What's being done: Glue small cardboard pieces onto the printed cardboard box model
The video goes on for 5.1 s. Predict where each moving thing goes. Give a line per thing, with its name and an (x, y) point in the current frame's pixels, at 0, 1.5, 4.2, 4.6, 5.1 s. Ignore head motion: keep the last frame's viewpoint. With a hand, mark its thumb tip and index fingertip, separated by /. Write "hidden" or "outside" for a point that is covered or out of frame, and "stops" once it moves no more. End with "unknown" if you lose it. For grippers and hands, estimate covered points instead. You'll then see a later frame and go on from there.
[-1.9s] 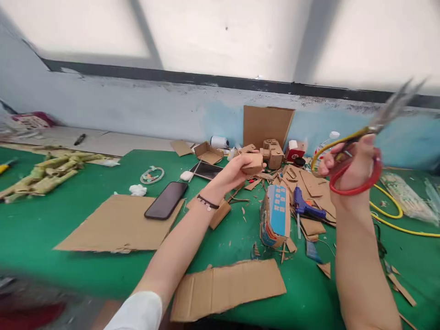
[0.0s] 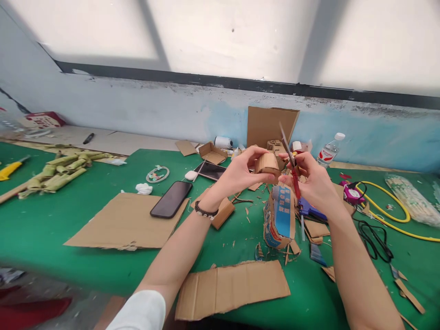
red-handled scissors: (292, 165) (275, 172) (315, 196) (315, 196) hidden
blue hot glue gun: (311, 211) (311, 211) (338, 184) (324, 186) (343, 191)
small cardboard ring: (267, 164) (249, 145) (239, 179) (242, 181) (247, 181)
small flat cardboard piece: hidden (245, 151) (242, 183) (245, 184) (249, 184)
left hand: (276, 178)/(270, 156) (246, 141)/(239, 136) (244, 182)/(235, 168) (245, 183)/(237, 169) (244, 181)/(241, 172)
right hand: (276, 177)/(289, 167) (265, 173)/(278, 179) (332, 189)/(328, 185) (316, 192)/(317, 190) (325, 187)/(324, 193)

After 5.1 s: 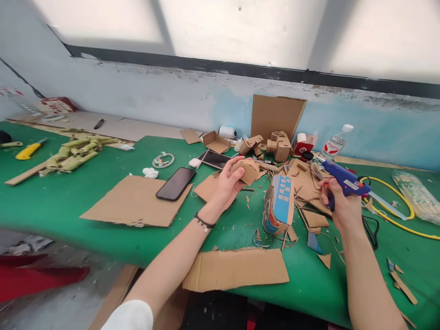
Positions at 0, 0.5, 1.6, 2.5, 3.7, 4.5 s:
blue hot glue gun: (343, 181) (316, 175) (317, 176) (308, 203) (318, 201) (323, 196)
small cardboard ring: (247, 169) (259, 167) (264, 159) (272, 170) (274, 173) (274, 175)
small flat cardboard piece: (250, 172) (265, 171) (288, 180) hidden (287, 189) (287, 189)
left hand: (244, 168)/(242, 159) (267, 170)/(260, 155) (255, 147)/(264, 148) (262, 169)/(270, 155) (264, 171)/(273, 156) (264, 170)/(274, 157)
right hand: (326, 177)/(324, 184) (289, 177)/(296, 176) (296, 178)/(302, 178) (290, 206)/(295, 214) (296, 201)/(303, 210) (301, 193)/(310, 211)

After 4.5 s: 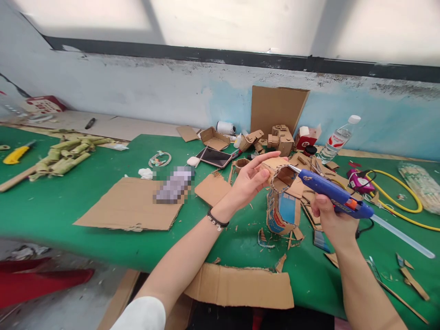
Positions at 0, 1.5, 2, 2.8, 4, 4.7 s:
blue hot glue gun: (333, 193) (328, 189) (326, 188) (321, 189) (322, 189) (316, 191)
small cardboard ring: (280, 173) (276, 166) (276, 167) (272, 166) (271, 166) (267, 161)
left hand: (269, 168)/(279, 153) (260, 159)/(271, 148) (261, 159)/(271, 148) (258, 158)/(270, 150) (256, 157)/(268, 150) (251, 153)/(264, 146)
right hand: (310, 192)/(319, 210) (317, 188)/(309, 194) (315, 186)/(307, 194) (312, 187)/(307, 200) (313, 187)/(312, 205) (303, 190)/(309, 210)

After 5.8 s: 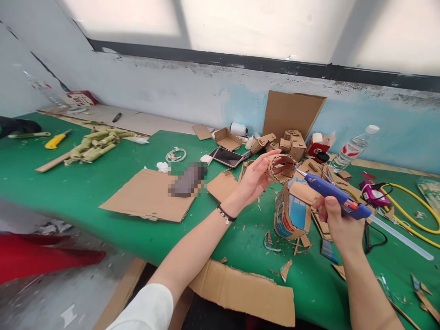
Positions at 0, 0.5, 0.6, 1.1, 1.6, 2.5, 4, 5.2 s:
blue hot glue gun: (335, 195) (354, 183) (341, 183) (321, 198) (325, 201) stops
small cardboard ring: (283, 168) (279, 163) (278, 164) (278, 168) (281, 170) (285, 176) (289, 173) (293, 175)
small flat cardboard piece: (302, 192) (302, 192) (302, 192) (302, 192) (301, 191) (300, 177) (297, 178) (307, 177)
left hand: (269, 157)/(280, 152) (265, 154)/(274, 150) (265, 154)/(274, 150) (269, 156)/(278, 154) (270, 158)/(279, 155) (278, 167)/(286, 160) (282, 175)/(289, 157) (295, 191)/(288, 165)
right hand: (322, 194)/(317, 209) (337, 181)/(340, 188) (332, 186)/(336, 185) (322, 203)/(321, 192) (304, 198)/(307, 192) (303, 190)/(305, 179) (300, 188)/(302, 176) (299, 191)/(307, 170)

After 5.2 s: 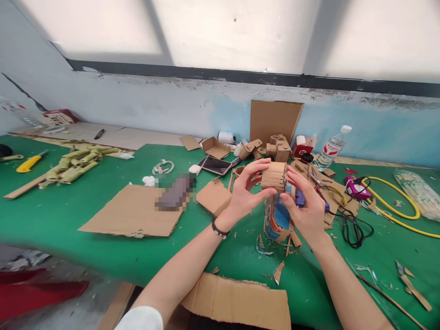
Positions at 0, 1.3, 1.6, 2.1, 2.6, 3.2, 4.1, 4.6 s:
small cardboard ring: (274, 177) (253, 159) (255, 170) (268, 183) (274, 189) (279, 190) (275, 192) (279, 193)
small flat cardboard piece: (285, 178) (261, 155) (260, 170) (272, 187) (276, 191) (281, 188) (279, 189) (283, 189)
blue printed cardboard box model: (279, 216) (279, 209) (284, 195) (284, 191) (285, 190) (285, 183) (282, 182) (279, 183)
left hand: (277, 192)/(269, 168) (262, 173)/(249, 148) (264, 181)/(258, 156) (259, 190)/(273, 179) (260, 193)/(277, 183) (267, 192)/(278, 177) (271, 189)/(271, 167) (273, 192)/(271, 168)
right hand: (281, 192)/(286, 172) (279, 229)/(278, 183) (288, 204)/(285, 182) (291, 192)/(290, 174) (296, 188)/(291, 175) (272, 197)/(287, 177) (276, 197)/(285, 178) (283, 197)/(288, 176)

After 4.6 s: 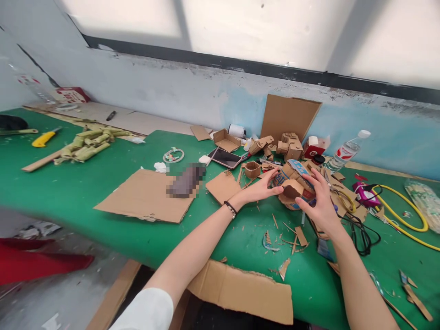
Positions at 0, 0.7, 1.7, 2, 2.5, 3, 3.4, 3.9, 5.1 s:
small cardboard ring: (290, 192) (295, 195) (289, 195) (290, 193) (297, 192) (296, 190) (294, 188) (293, 187) (294, 183)
blue printed cardboard box model: (293, 182) (293, 185) (292, 183) (287, 181) (284, 182) (282, 183) (282, 184) (281, 184) (278, 178)
left hand: (286, 190)/(282, 166) (288, 196)/(279, 166) (281, 200)/(281, 165) (282, 186)/(277, 167) (285, 184)/(271, 171) (286, 181)/(270, 171) (285, 182)/(272, 169) (287, 185)/(272, 168) (271, 170)/(264, 158)
right hand: (294, 197)/(301, 176) (296, 201)/(300, 177) (293, 200)/(298, 182) (301, 197)/(298, 191) (313, 190)/(307, 182) (312, 187)/(307, 180) (309, 186)/(303, 178) (307, 186)/(300, 178) (291, 190)/(302, 172)

